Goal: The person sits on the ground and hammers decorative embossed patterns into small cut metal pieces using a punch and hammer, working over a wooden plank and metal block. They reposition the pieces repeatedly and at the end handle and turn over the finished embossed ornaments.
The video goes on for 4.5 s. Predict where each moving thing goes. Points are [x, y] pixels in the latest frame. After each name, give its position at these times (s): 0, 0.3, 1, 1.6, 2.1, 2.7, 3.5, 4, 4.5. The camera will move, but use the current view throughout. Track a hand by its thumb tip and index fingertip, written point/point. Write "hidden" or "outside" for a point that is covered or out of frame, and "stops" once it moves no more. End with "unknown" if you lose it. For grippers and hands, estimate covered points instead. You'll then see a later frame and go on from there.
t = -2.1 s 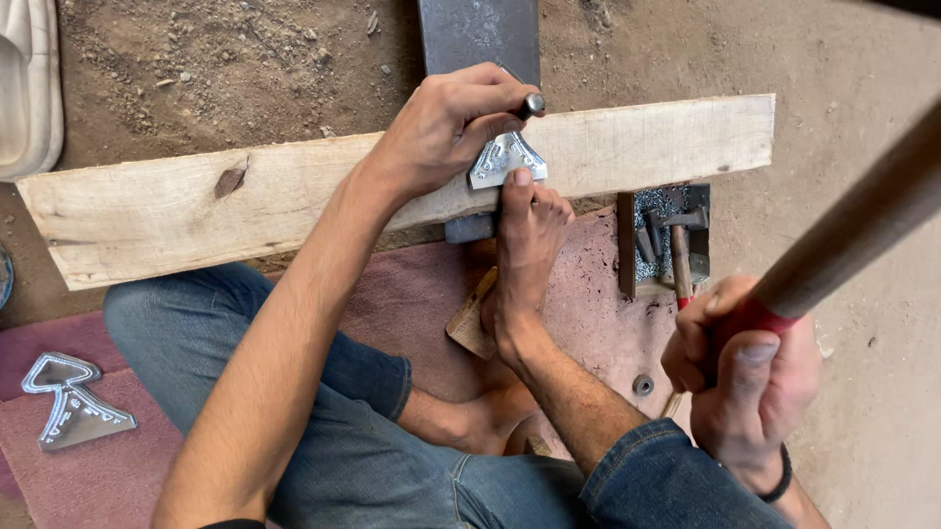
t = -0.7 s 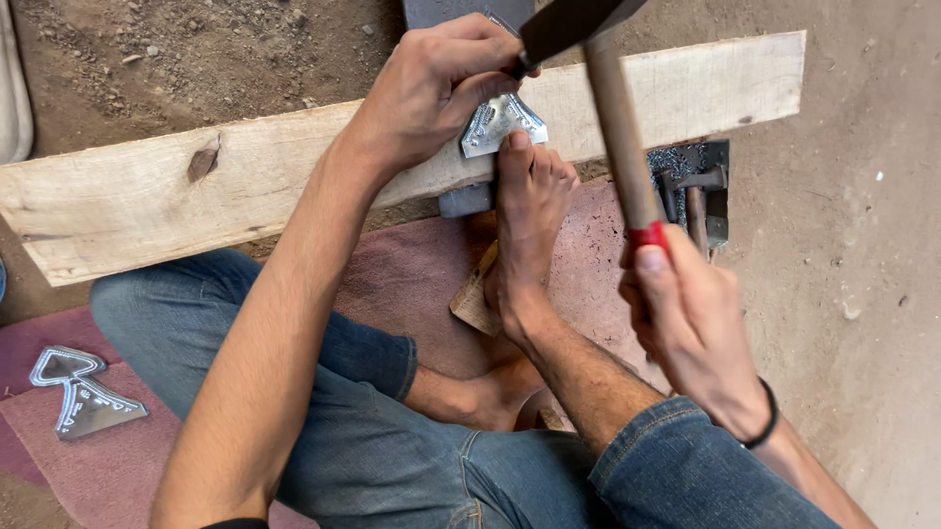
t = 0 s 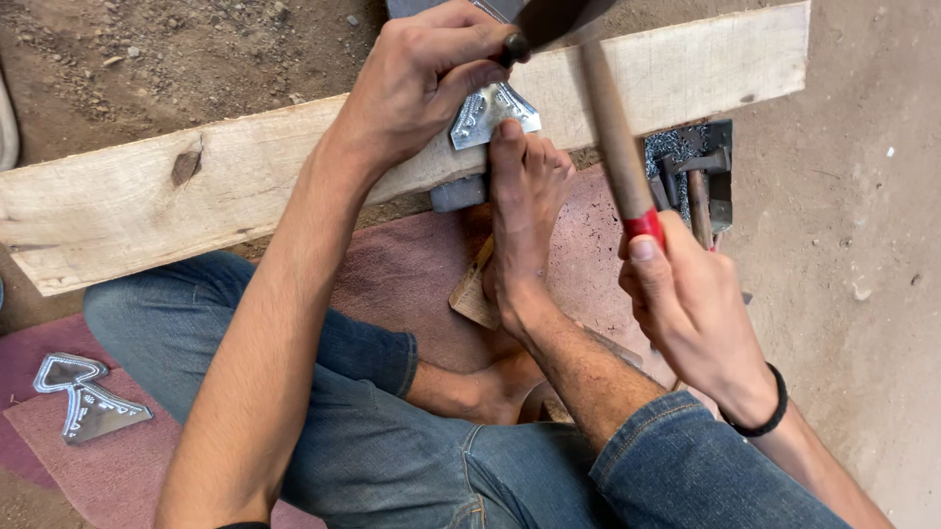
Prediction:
embossed metal ornament: [493, 112] [493, 112] [493, 112] [493, 112] [493, 112] [455, 75] [458, 68] outside outside
steel punch: [512, 53] [510, 53] [507, 50] [509, 54] [409, 94] [414, 301] stops
steel hammer with red grip: [617, 140] [737, 138] [655, 140] [753, 152] [622, 264] [635, 276] stops
wooden mallet: [473, 291] [473, 291] [473, 291] [473, 291] [473, 291] [473, 291] [473, 291] [473, 291] [712, 235]
left hand: [499, 66]/[515, 43] [496, 68]/[508, 51] [499, 69]/[517, 41] [503, 69]/[517, 45] [438, 137]/[442, 107] outside [472, 33]/[433, 9] outside outside
right hand: [679, 247]/[650, 270] [700, 253]/[663, 264] [687, 255]/[644, 274] [694, 268]/[646, 267] [513, 157]/[519, 127] [468, 133]/[468, 111] [483, 140]/[470, 112] [485, 143]/[486, 126] [521, 157]/[542, 139]

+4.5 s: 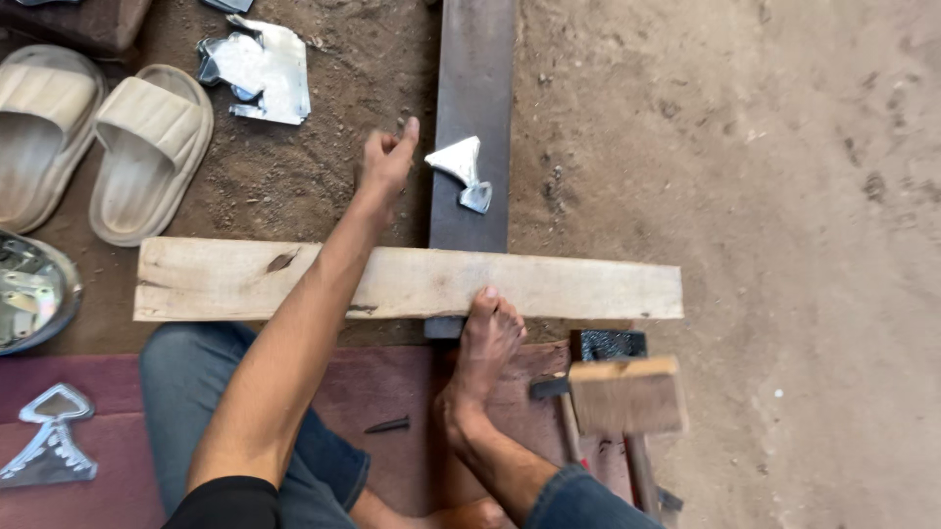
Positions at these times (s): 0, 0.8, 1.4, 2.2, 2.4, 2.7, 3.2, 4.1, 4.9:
embossed metal ornament: [462, 169] [469, 180] [465, 180] [455, 193] [454, 191] [452, 193] [449, 201] [451, 193] [449, 193]
wooden mallet: [629, 411] [561, 141] [527, 205] [569, 206] [546, 197] [538, 205] [519, 212] [531, 185] [562, 148]
left hand: [421, 126]/[408, 154] [448, 158]/[430, 186] [443, 161]/[423, 189] [448, 185]/[418, 185] [447, 186]/[417, 185] [446, 189]/[415, 192] [443, 198]/[417, 202] [435, 198]/[420, 199] [435, 196]/[413, 198]
right hand: [498, 327]/[514, 318] [573, 318]/[598, 279] [549, 349]/[568, 310] [553, 353]/[576, 316] [544, 356]/[565, 319] [542, 360]/[563, 324] [534, 362]/[557, 325] [555, 334]/[542, 341] [557, 291]/[554, 306]

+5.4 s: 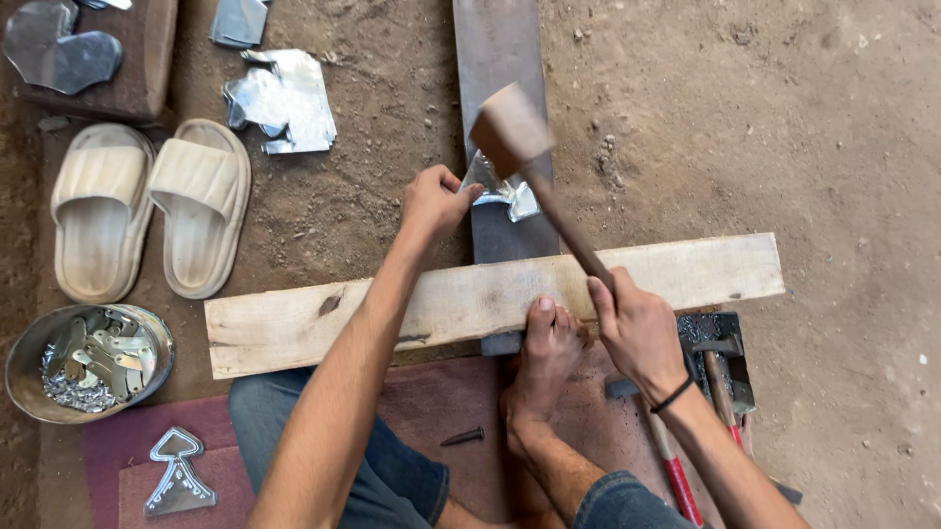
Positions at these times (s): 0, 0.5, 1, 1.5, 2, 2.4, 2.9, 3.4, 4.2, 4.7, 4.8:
embossed metal ornament: [497, 188] [470, 133] [510, 196] [507, 196] [508, 194] [501, 185] [500, 182] [497, 165] [506, 156] [443, 181] [440, 188]
wooden mallet: [519, 147] [606, 167] [593, 185] [582, 168] [693, 189] [757, 143] [581, 152] [677, 111] [541, 116] [646, 374] [620, 393]
left hand: [478, 191]/[456, 197] [465, 148]/[448, 112] [496, 189]/[490, 143] [473, 189]/[462, 184] [473, 191]/[461, 184] [471, 165]/[458, 157] [471, 158]/[458, 147] [491, 186]/[478, 183] [503, 178]/[477, 182] [436, 207]/[439, 191] [428, 222]/[433, 204]
right hand: [608, 288]/[614, 301] [640, 321]/[628, 342] [641, 333]/[631, 349] [644, 327]/[635, 341] [648, 338]/[642, 343] [667, 322]/[655, 327] [643, 295]/[647, 317] [662, 274]/[652, 287] [629, 252]/[637, 271] [545, 310]/[549, 295] [543, 305]/[546, 287]

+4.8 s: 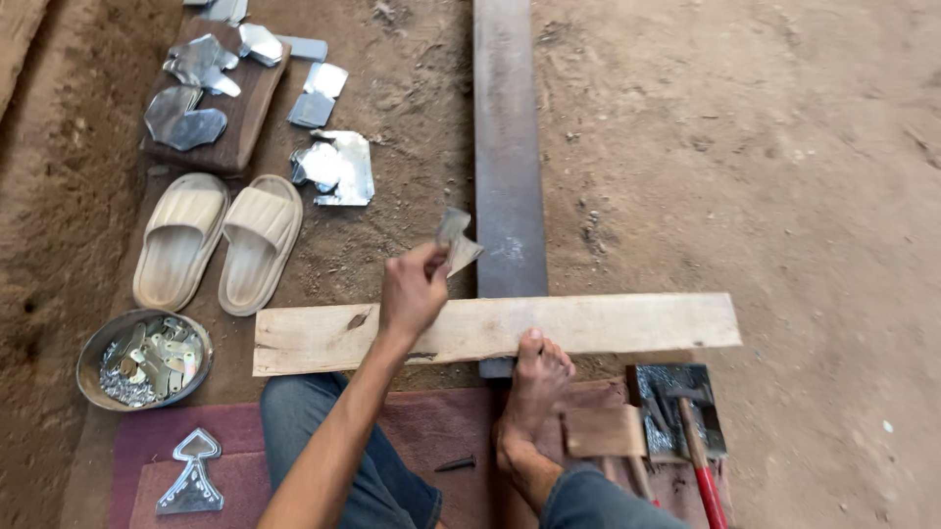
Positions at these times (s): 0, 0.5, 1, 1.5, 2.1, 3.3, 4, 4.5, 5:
embossed metal ornament: [457, 244] [502, 350] [524, 371] [599, 293] [623, 255] [389, 408] [406, 386] [420, 391] [426, 400]
wooden mallet: [606, 438] [596, 440] [585, 442] stops
pale wooden plank: [496, 329] [496, 329] [496, 329] [489, 323] [474, 272] [476, 250] stops
small round steel ring die: outside outside outside outside outside outside [664, 476] [641, 379] [518, 338]
left hand: [445, 270]/[450, 256] [474, 393]/[485, 360] [522, 376]/[514, 365] [457, 355]/[455, 314] [512, 324]/[498, 269] [398, 407]/[396, 403] [420, 394]/[410, 380] [432, 397]/[424, 389] [438, 408]/[429, 393]
right hand: [538, 352]/[541, 336] [514, 377]/[505, 362] [552, 382]/[546, 364] [602, 290]/[604, 284] [620, 279]/[624, 273] [623, 431]/[626, 422] [544, 420]/[566, 399] [607, 370]/[601, 352] [529, 330]/[529, 316]

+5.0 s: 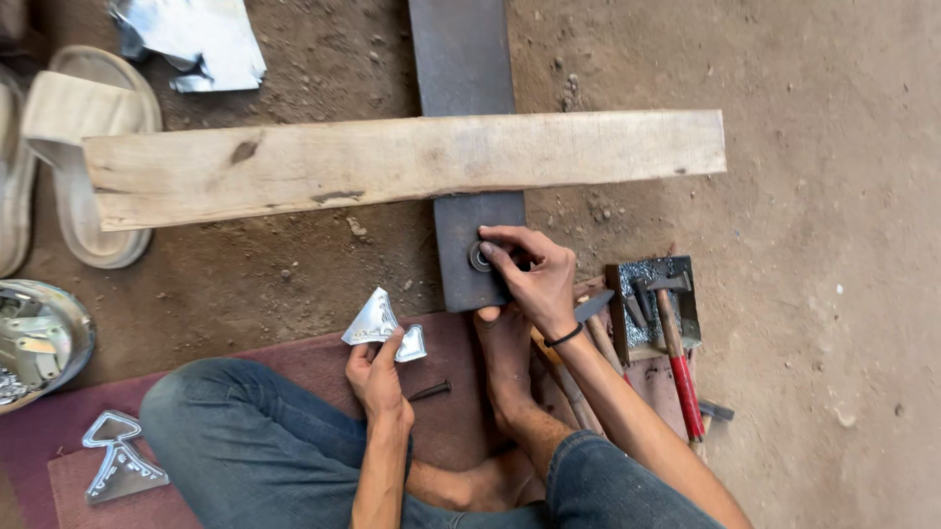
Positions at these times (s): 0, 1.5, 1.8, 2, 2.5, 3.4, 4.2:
embossed metal ornament: [382, 325] hidden hidden [385, 277] [483, 190] [465, 173] [479, 183]
small round steel ring die: [482, 256] hidden [487, 232] [487, 232] [487, 232] [487, 232] hidden

